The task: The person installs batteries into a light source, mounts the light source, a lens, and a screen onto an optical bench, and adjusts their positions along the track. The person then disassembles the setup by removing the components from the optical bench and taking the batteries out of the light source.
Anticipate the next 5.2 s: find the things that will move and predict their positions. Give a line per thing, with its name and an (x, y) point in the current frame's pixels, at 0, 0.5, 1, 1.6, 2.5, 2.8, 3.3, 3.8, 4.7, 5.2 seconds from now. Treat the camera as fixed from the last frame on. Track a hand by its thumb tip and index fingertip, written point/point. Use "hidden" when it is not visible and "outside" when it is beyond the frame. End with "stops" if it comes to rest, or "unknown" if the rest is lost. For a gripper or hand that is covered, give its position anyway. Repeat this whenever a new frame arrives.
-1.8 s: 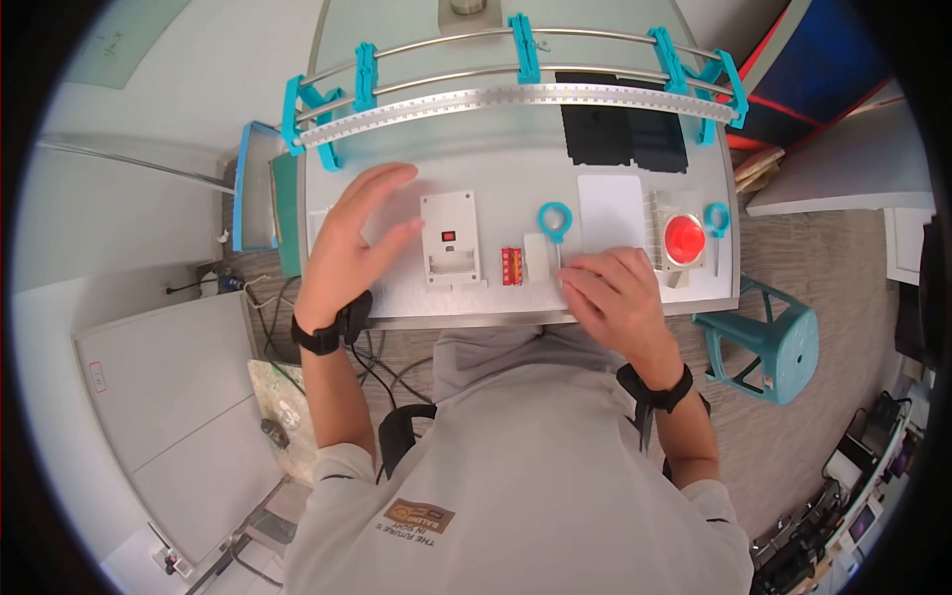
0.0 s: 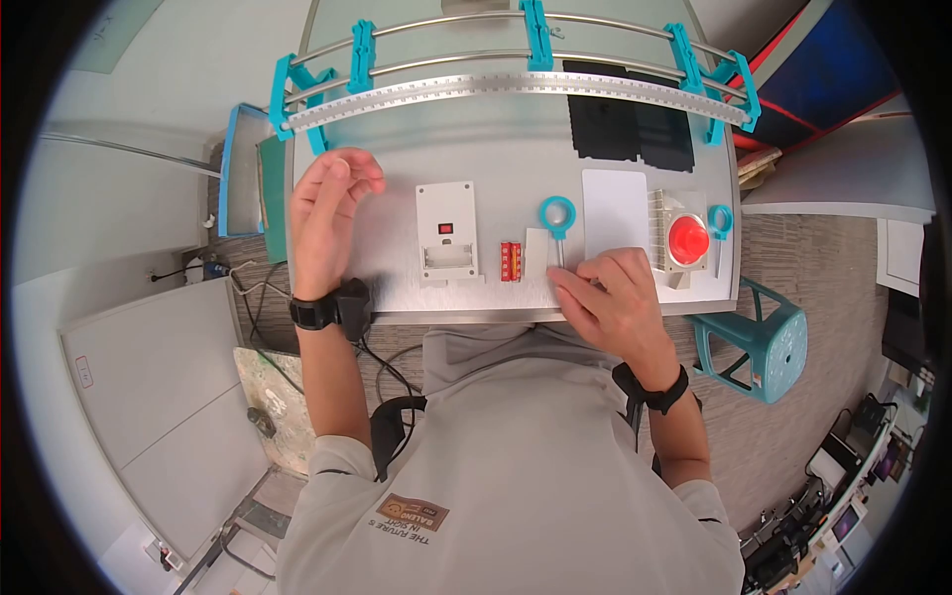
white light source box with red switch: (446, 231) (446, 231) (446, 231) (446, 231) (446, 231) (446, 231) (446, 231) (446, 231) (449, 231) (468, 296)
right hand: (567, 290)/(561, 276) (568, 289)/(562, 275) (568, 286)/(560, 275) (568, 286)/(561, 274) (631, 233)/(638, 191) (671, 179)/(684, 130) (683, 167)/(690, 130) (686, 163)/(686, 129) (629, 214)/(640, 170) (489, 366)/(458, 331)

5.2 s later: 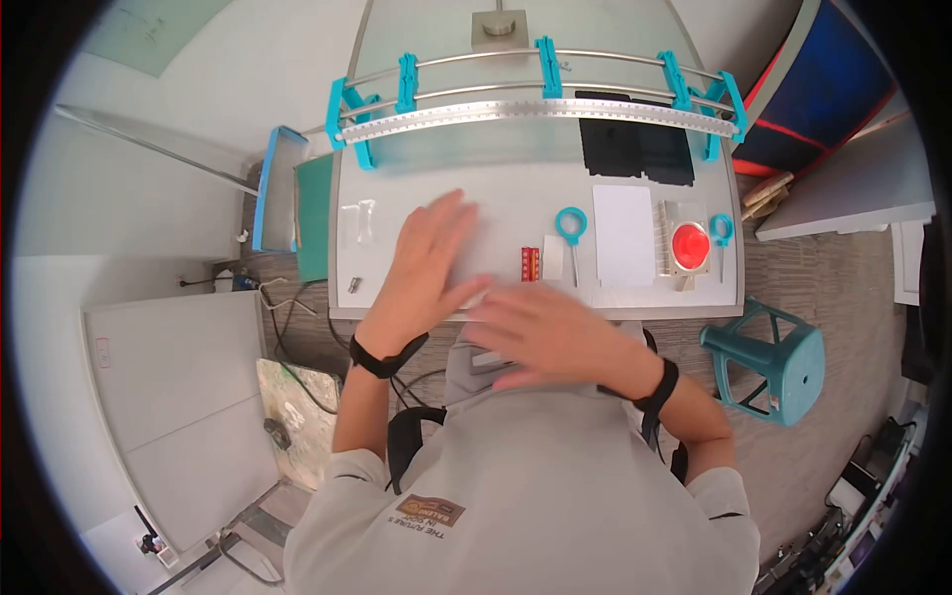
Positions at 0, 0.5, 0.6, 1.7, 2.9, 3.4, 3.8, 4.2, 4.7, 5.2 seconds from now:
white light source box with red switch: (491, 304) (500, 347) (496, 352) (485, 160) (519, 175) (522, 180) (521, 181) (502, 167) (507, 165) (515, 170)
red AA battery: (535, 263) (535, 263) (535, 263) (535, 263) (520, 210) (529, 216) (527, 216) (520, 199) (521, 196) (521, 204)
red AA battery: (525, 263) (525, 263) (525, 263) (525, 263) (525, 263) (525, 263) (525, 263) (525, 263) (519, 273) (562, 216)
left hand: (485, 274)/(476, 205) (436, 261)/(434, 230) (435, 261)/(435, 232) (425, 116)/(513, 123) (510, 188)/(533, 151) (507, 211)/(532, 154) (507, 211)/(529, 155) (511, 193)/(527, 144) (503, 197)/(526, 135) (507, 193)/(532, 147)
right hand: (508, 363)/(480, 325) (522, 361)/(493, 340) (522, 367)/(493, 343) (536, 291)/(526, 259) (541, 214)/(527, 197) (543, 217)/(544, 176) (536, 218)/(542, 175) (567, 228)/(576, 183) (536, 283)/(522, 261) (566, 243)/(560, 194)

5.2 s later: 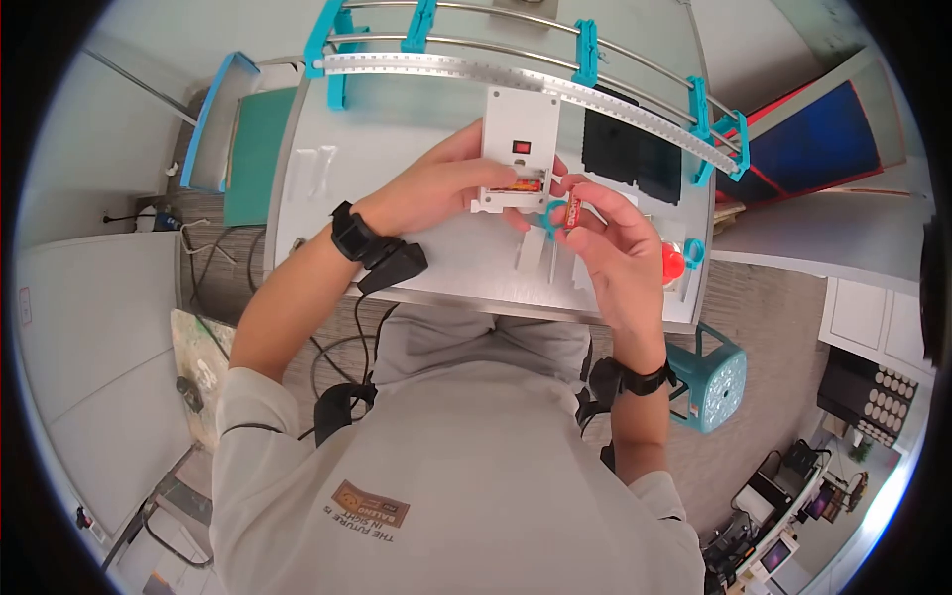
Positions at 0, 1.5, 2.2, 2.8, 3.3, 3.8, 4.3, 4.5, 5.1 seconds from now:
white light source box with red switch: (521, 147) (530, 140) (520, 136) (511, 127) (515, 127) (528, 143) (531, 151) stops
red AA battery: (518, 186) (527, 179) (517, 174) (510, 163) (512, 162) hidden hidden hidden hidden
red AA battery: (573, 213) (537, 167) (529, 163) (516, 151) (515, 152) (518, 165) hidden hidden hidden
white battery cover: (531, 250) (531, 250) (531, 250) hidden hidden (523, 179) (514, 183) (520, 181) (522, 189)
left hand: (516, 173)/(545, 128) (521, 158)/(553, 114) (522, 157)/(546, 110) (510, 148)/(534, 100) (510, 130)/(537, 100) (493, 112)/(549, 125) (502, 125)/(548, 129) (518, 153)/(549, 128) (522, 175)/(548, 139)
right hand: (566, 241)/(571, 188) (584, 226)/(586, 200) (533, 278)/(532, 238) (517, 279)/(514, 240) (521, 279)/(511, 257) (558, 188)/(559, 168) (551, 189)/(543, 173) (555, 186)/(579, 137) (547, 192)/(567, 142)

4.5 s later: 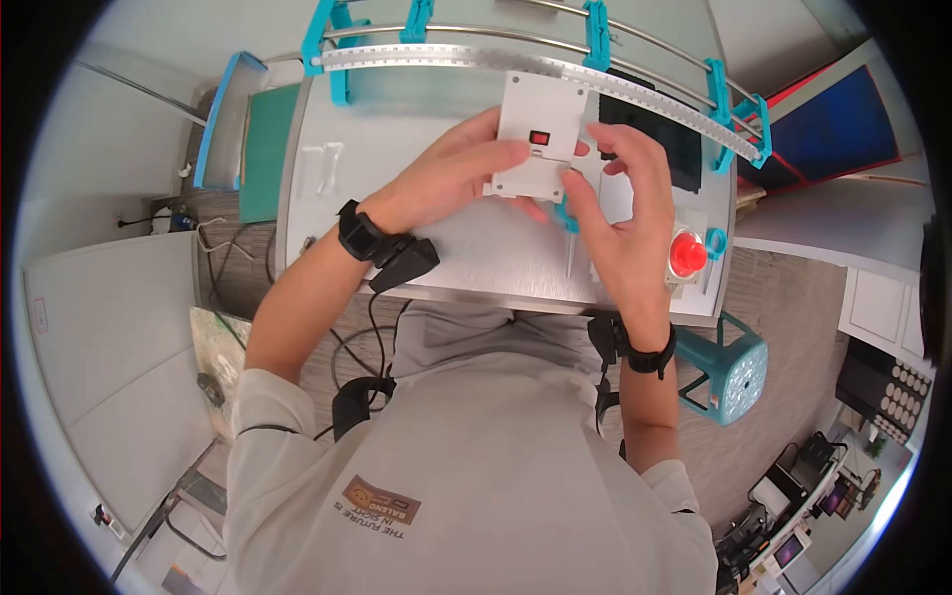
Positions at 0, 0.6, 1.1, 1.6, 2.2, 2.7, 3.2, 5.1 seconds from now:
white battery cover: (533, 173) (535, 181) (526, 177) (514, 181) stops
left hand: (529, 144)/(562, 116) (535, 167)/(562, 127) (527, 154)/(551, 111) (517, 129)/(551, 105) (529, 137)/(553, 110) (528, 135)/(550, 107) (521, 133)/(547, 105) (530, 136)/(553, 109)
right hand: (571, 177)/(593, 125) (562, 183)/(581, 130) (558, 176)/(595, 104) (575, 130)/(563, 91) stops

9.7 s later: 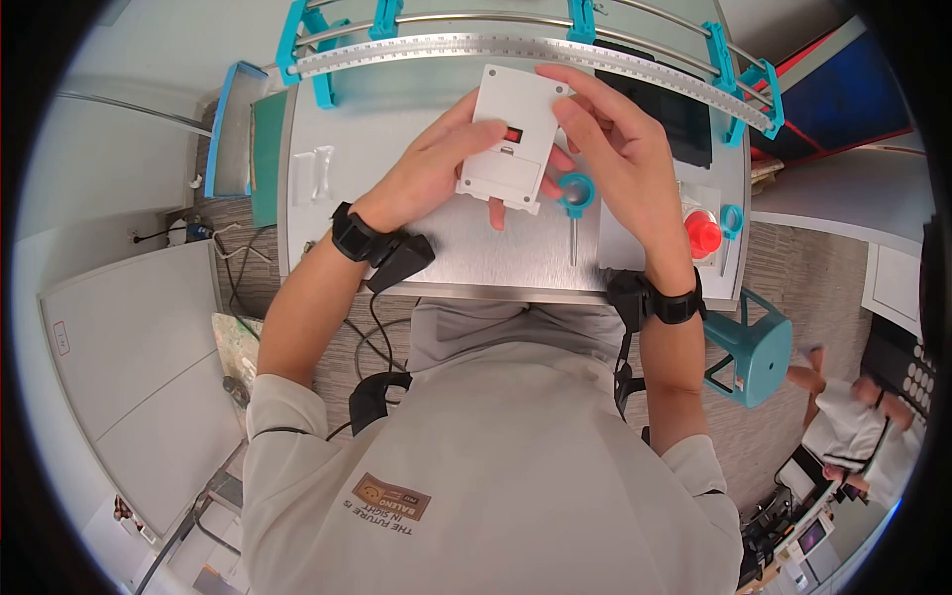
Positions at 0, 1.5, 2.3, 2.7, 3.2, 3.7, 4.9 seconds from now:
white light source box with red switch: (513, 137) (479, 195) stops
white battery cover: (503, 171) (473, 224) stops
large teal-rimmed lens on metal post: (574, 192) (586, 199) outside outside outside stops
left hand: (500, 118)/(535, 93) (474, 261)/(488, 144) (616, 1)/outside outside outside stops
right hand: (559, 111)/(543, 74) (563, 208)/(590, 171) (672, 8)/outside outside (616, 18)/(610, 10) (611, 8)/(608, 4) (603, 2)/(597, 13)

